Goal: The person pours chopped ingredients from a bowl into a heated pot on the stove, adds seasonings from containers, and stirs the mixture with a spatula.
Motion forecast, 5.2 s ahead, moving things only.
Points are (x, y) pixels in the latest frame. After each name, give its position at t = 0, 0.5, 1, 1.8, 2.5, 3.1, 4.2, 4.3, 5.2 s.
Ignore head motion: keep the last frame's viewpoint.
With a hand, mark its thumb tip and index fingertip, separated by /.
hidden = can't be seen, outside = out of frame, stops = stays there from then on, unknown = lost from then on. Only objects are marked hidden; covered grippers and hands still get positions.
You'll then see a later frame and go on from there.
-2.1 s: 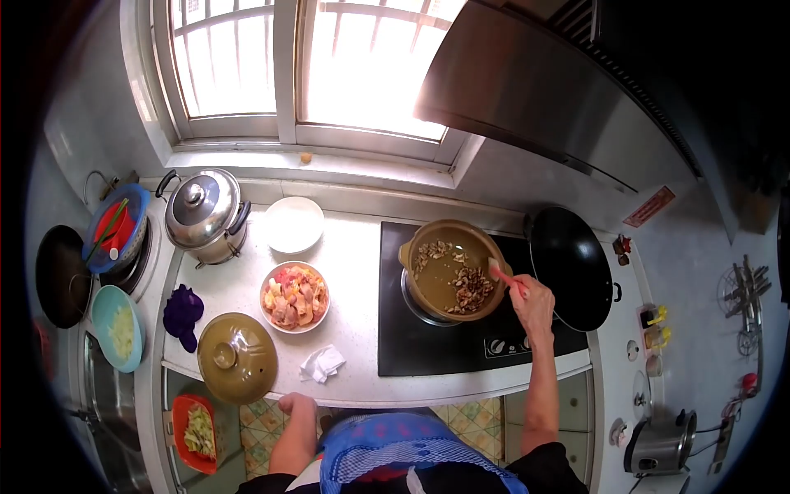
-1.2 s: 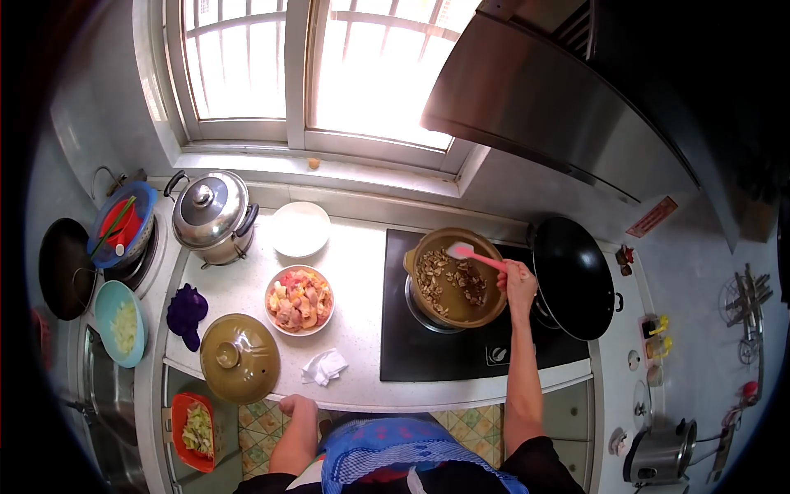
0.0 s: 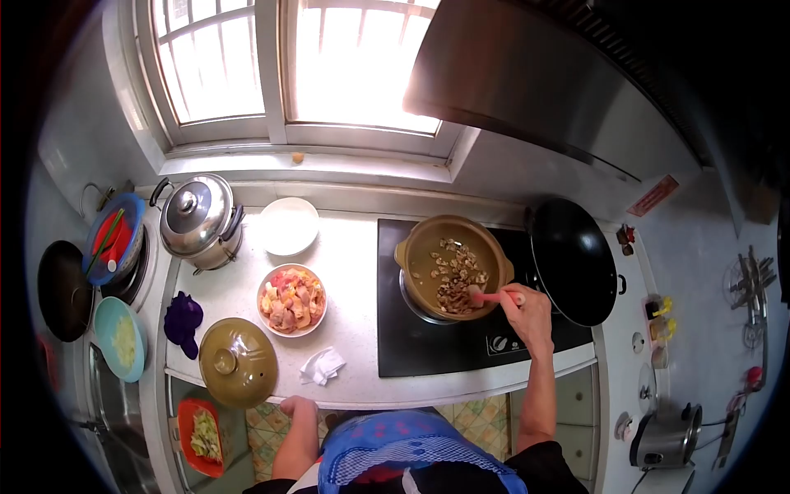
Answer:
pink silicone spatula: (491, 298) (485, 313) (506, 290) (488, 304) (483, 274) (506, 319) (500, 313) (479, 302) (474, 283)
left hand: (303, 415)/(298, 417) (300, 418)/(296, 413) (301, 419)/(296, 413) (299, 411)/(292, 411) (283, 394)/(285, 394) stops
right hand: (504, 293)/(504, 287) (500, 327)/(495, 313) (518, 301)/(517, 291) (508, 318)/(502, 305) (502, 290)/(502, 276) (530, 333)/(524, 320) (527, 324)/(524, 310) (507, 311)/(504, 299) (501, 275)/(496, 277)

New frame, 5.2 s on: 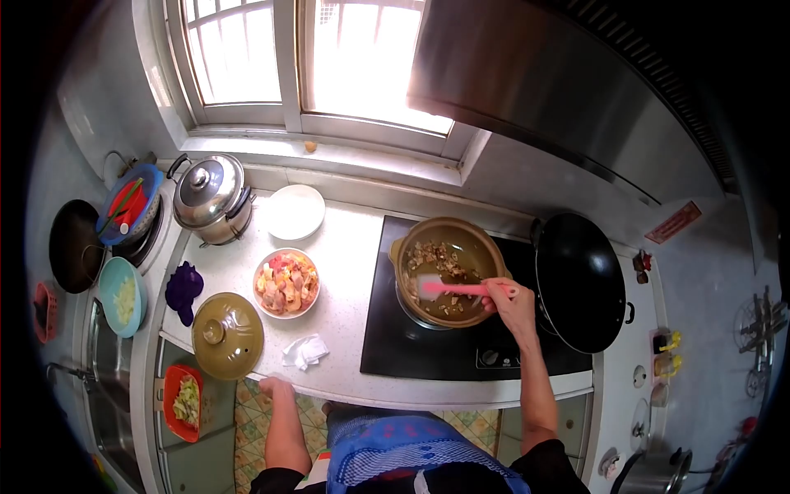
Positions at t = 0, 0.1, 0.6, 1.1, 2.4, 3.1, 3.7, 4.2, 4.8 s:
pink silicone spatula: (460, 289) (469, 272) (482, 258) (458, 277) (485, 291) (493, 322) (497, 330) (530, 323) (537, 305)
clear oil jug with yellow lid: (667, 364) (667, 364) (667, 364) (667, 364) (667, 364) (667, 364) (667, 364) (669, 365) (698, 365)
left hand: (263, 379)/(272, 375) (263, 378)/(272, 373) (263, 377)/(271, 372) (262, 380)/(271, 375) (261, 381)/(271, 375) (355, 392)/(368, 395) (494, 343)/(501, 348) (526, 332)/(532, 338) (530, 322)/(537, 331)
right hand: (490, 285)/(485, 286) (491, 280)/(486, 279) (509, 260)/(505, 260) (487, 281)/(483, 280) (505, 310)/(504, 297) (496, 363)/(503, 350) (612, 376)/(617, 365) (670, 370)/(669, 375) (700, 372)/(695, 375)

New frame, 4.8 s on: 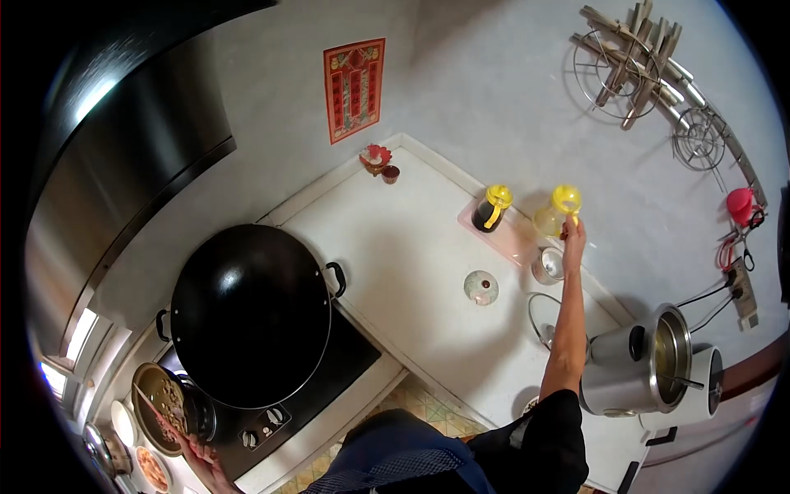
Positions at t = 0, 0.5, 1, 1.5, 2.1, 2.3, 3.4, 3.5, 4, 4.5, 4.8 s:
pink silicone spatula: (165, 424) (162, 463) outside outside outside outside outside (166, 493) (166, 492) (165, 472) (171, 458)
clear oil jug with yellow lid: (557, 211) (317, 293) (132, 422) (133, 415) (127, 418) (127, 416) (126, 405) (126, 408) (114, 418) (108, 408) (143, 359)
left hand: (177, 436)/(187, 439) (182, 482)/(192, 485) outside outside outside outside outside outside outside (185, 491)/outside (187, 478)/(197, 480)
right hand: (570, 216)/(566, 225) (403, 259)/(398, 296) (105, 416)/(123, 418) (115, 435)/(118, 415) (114, 441)/(115, 420) (112, 435)/(113, 417) (109, 423)/(112, 402) (107, 423)/(112, 404) (84, 398)/(100, 401) (87, 376)/(101, 391) (152, 324)/(172, 348)

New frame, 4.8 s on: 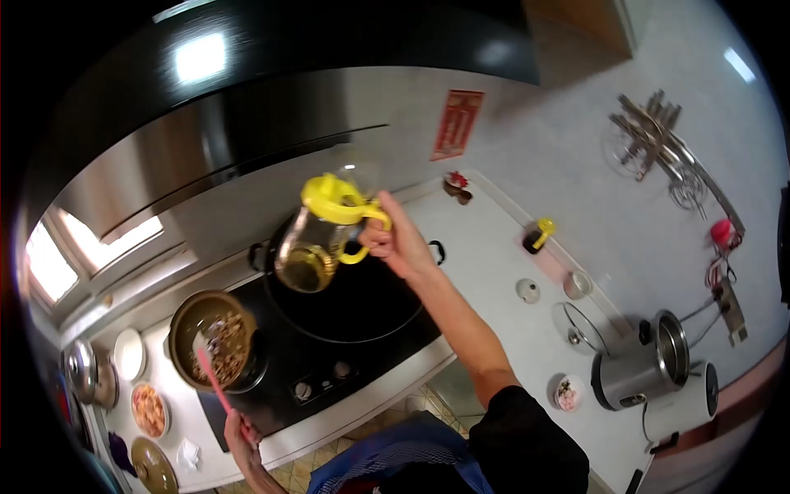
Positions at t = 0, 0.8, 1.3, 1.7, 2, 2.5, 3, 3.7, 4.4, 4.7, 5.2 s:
pink silicone spatula: (216, 384) (270, 378) (266, 376) (270, 360) (213, 372) (182, 366) (188, 352) (165, 389) (161, 338) (183, 346) (167, 380)
clear oil jug with yellow lid: (320, 233) (564, 252) (558, 257) stops
left hand: (228, 411)/(238, 416) (275, 392)/(289, 395) (277, 385)/(290, 382) (298, 378)/(310, 368) (246, 405)/(261, 394) (207, 488)/(209, 488) (204, 480)/(210, 483) outside outside stops
right hand: (384, 195)/(380, 222) (575, 250)/(570, 254) (575, 251)/(572, 250) (387, 381)/(377, 346) (255, 413)/(253, 391) (197, 361)/(197, 355) (201, 346)/(205, 349) (173, 394)/(166, 383) (178, 353)/(166, 345) (196, 365)/(188, 356) (172, 378)/(170, 372)

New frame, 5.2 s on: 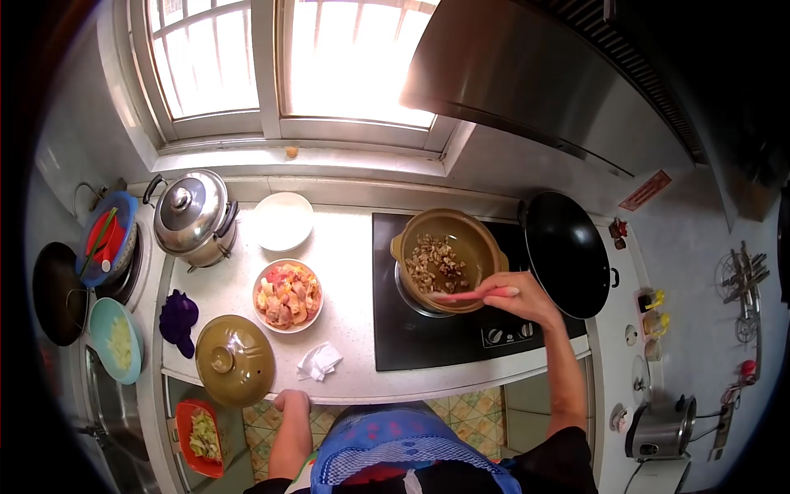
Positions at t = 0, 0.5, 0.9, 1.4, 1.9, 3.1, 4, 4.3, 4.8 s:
pink silicone spatula: (470, 295) (450, 262) (456, 279) (463, 281) (479, 272) (475, 270) (477, 312) (478, 257) (500, 298)
right hand: (491, 297)/(485, 289) (469, 280)/(466, 269) (483, 284)/(480, 279) (488, 286)/(486, 284) (503, 276)/(501, 272) (490, 287)/(489, 275) (498, 326)/(493, 314) (486, 275)/(484, 263) (513, 319)/(509, 307)

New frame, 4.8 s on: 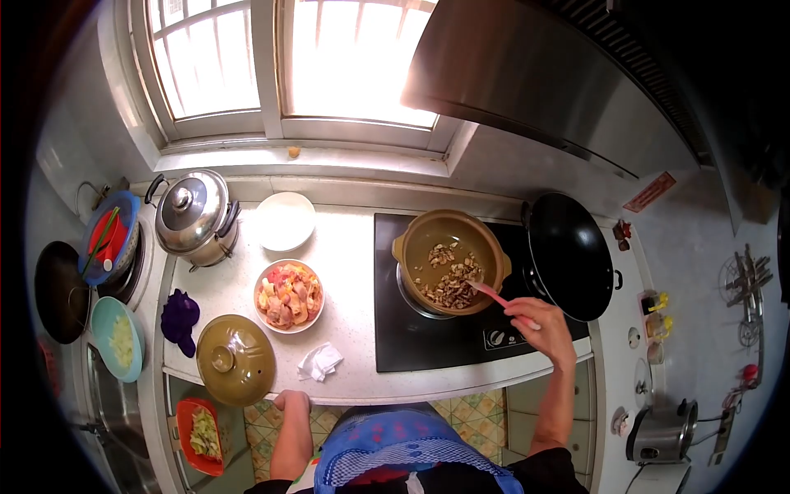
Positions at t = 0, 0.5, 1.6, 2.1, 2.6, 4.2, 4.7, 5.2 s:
pink silicone spatula: (501, 301) (473, 258) (471, 253) (468, 262) (462, 286) hidden hidden (490, 284)
right hand: (514, 322)/(511, 310) (488, 279)/(486, 267) (483, 274)/(477, 264) (483, 265)/(483, 261) (483, 300)/(479, 290) unknown

